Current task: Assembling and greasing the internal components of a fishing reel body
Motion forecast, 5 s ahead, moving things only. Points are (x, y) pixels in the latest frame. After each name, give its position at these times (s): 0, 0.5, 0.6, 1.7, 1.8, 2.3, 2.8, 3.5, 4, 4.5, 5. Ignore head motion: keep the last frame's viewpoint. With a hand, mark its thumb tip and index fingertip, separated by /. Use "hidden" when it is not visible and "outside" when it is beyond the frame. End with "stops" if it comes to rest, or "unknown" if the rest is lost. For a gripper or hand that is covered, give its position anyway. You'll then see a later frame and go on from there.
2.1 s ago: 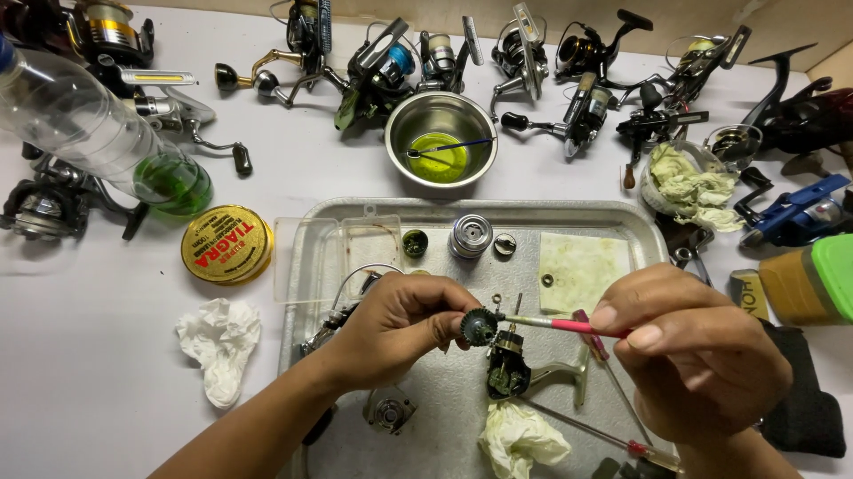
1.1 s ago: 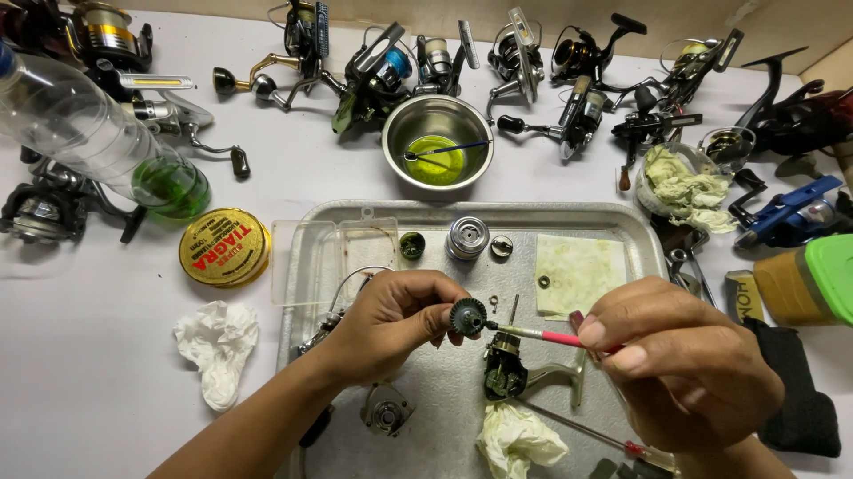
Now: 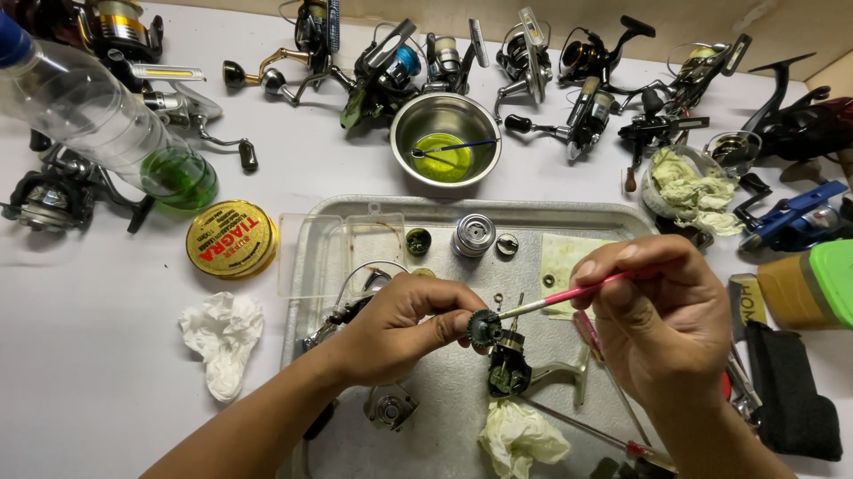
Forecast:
round toothed drive gear: (484, 326) (484, 333) (484, 333) (369, 189) (372, 191) (377, 194) (440, 267) (471, 315) (474, 316) (431, 255) (366, 190)
pink-handled small brush: (570, 294) (550, 292) (553, 290) (437, 230) (437, 233) (444, 218) (598, 192) (557, 293) (556, 297) (575, 250) (443, 220)
left hand: (476, 322)/(490, 336) (480, 329)/(489, 345) (479, 327)/(487, 345) (361, 194)/(382, 200) (363, 196)/(385, 200) (369, 197)/(391, 201) (430, 271)/(449, 277) (462, 309)/(471, 332) (464, 309)/(470, 332) (416, 257)/(436, 269) (354, 190)/(384, 199)
right hand: (615, 292)/(624, 269) (587, 287)/(598, 270) (596, 284)/(608, 271) (438, 230)/(429, 227) (434, 232)/(425, 231) (431, 218)/(437, 209) (639, 184)/(650, 169) (606, 297)/(629, 282) (596, 307)/(619, 296) (619, 256)/(642, 243) (433, 220)/(432, 216)

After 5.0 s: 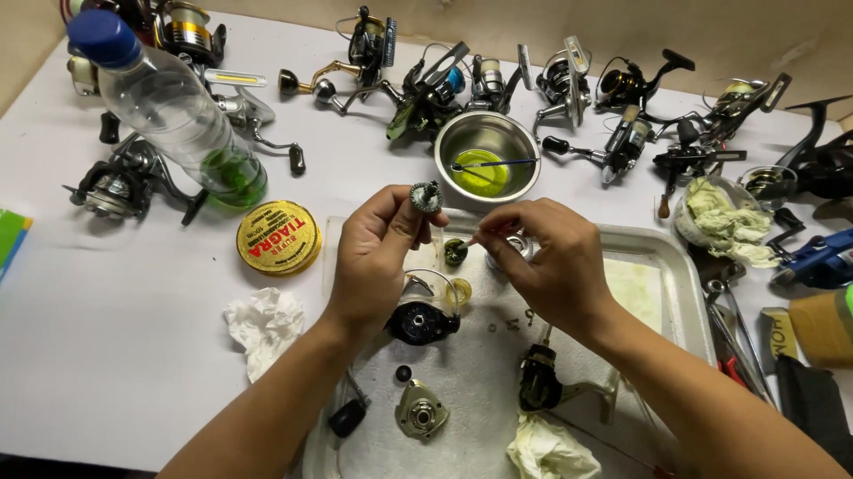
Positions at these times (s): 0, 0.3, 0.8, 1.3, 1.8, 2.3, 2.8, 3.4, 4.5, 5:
round toothed drive gear: (426, 198) (429, 199) (436, 204) (466, 231) (493, 262) (496, 265) (498, 268) (499, 271) (508, 305) (509, 309)
pink-handled small brush: (493, 232) (485, 236) (493, 227) (654, 212) (600, 294) (581, 294) (583, 298) (588, 301) (607, 292) (591, 298)
left hand: (416, 198)/(442, 208) (417, 201)/(443, 211) (426, 203)/(448, 215) (456, 234)/(470, 241) (483, 263)/(496, 267) (485, 265)/(493, 272) (487, 267)/(495, 273) (489, 270)/(494, 277) (501, 297)/(508, 306) (501, 300)/(506, 313)
right hand: (482, 231)/(483, 227) (476, 237)/(476, 232) (484, 223)/(493, 215) (703, 197)/(696, 201) (657, 297)/(684, 295) (617, 304)/(643, 304) (617, 312)/(643, 312) (623, 316)/(646, 318) (662, 303)/(691, 301) (639, 317)/(663, 310)

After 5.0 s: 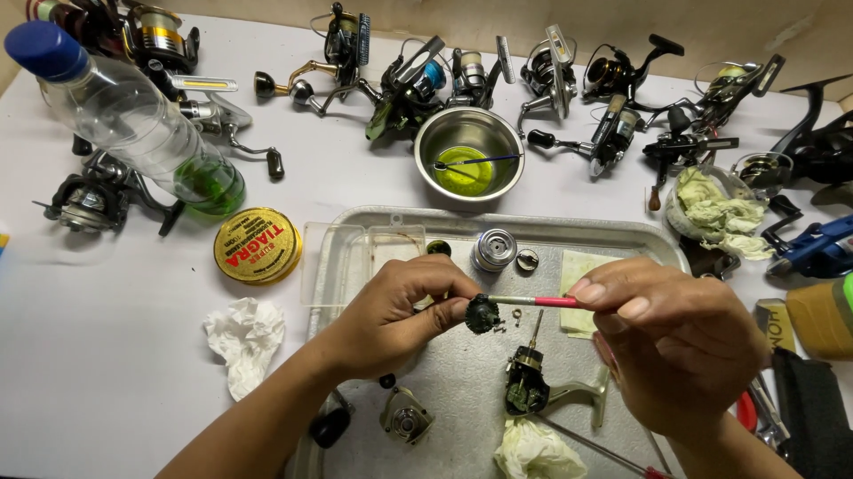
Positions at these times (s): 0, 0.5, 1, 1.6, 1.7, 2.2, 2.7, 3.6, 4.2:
round toothed drive gear: (481, 314) (482, 314) (484, 315) (483, 315) (484, 316) (485, 319) (485, 320) (278, 147) (270, 143)
pink-handled small brush: (560, 302) (562, 301) (569, 298) (570, 302) (581, 295) (564, 286) (566, 284) (506, 182) (433, 203)
left hand: (472, 305)/(480, 317) (473, 306)/(479, 318) (473, 306)/(480, 319) (474, 307)/(487, 314) (474, 307)/(487, 314) (476, 311)/(485, 318) (477, 311)/(485, 320) (281, 160)/(292, 162) (270, 152)/(285, 152)
right hand: (609, 322)/(632, 314) (612, 321)/(632, 318) (618, 313)/(643, 312) (615, 310)/(637, 315) (634, 305)/(658, 299) (607, 280)/(620, 260) (613, 277)/(627, 260) (504, 169)/(517, 118) (422, 220)/(403, 186)

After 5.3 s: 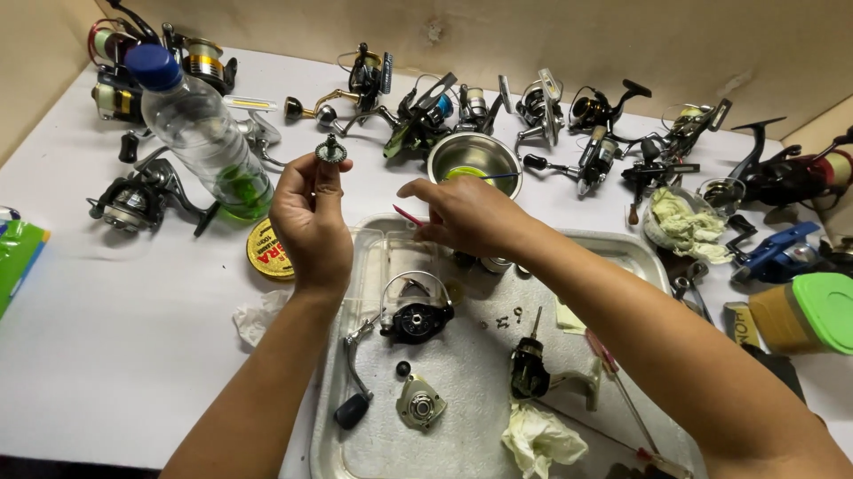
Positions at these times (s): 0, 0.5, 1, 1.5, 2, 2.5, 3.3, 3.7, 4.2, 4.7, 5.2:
round toothed drive gear: (331, 152) (335, 151) (439, 323) (507, 366) (578, 353) (592, 342) (599, 321) (608, 313) (623, 308) (631, 296) (705, 270)
pink-handled small brush: (416, 221) (432, 230) stops
left hand: (331, 156)/(342, 161) (333, 164)/(333, 164) (432, 333)/(435, 331) (504, 372)/(513, 379) (585, 363)/(584, 363) (595, 355)/(589, 343) (614, 334)/(611, 326) (616, 323)/(620, 314) (636, 319)/(636, 305) (657, 309)/(669, 294) (621, 271)/(638, 271)
right hand: (421, 236)/(405, 197) (645, 199)/(614, 215) (642, 284)/(635, 307) (609, 357)/(601, 346) (612, 368)/(604, 357) (617, 365)/(609, 344) (601, 338)/(588, 314) (607, 321)/(596, 302) (613, 311)/(602, 298) (638, 304)/(634, 294) (721, 274)/(699, 266)

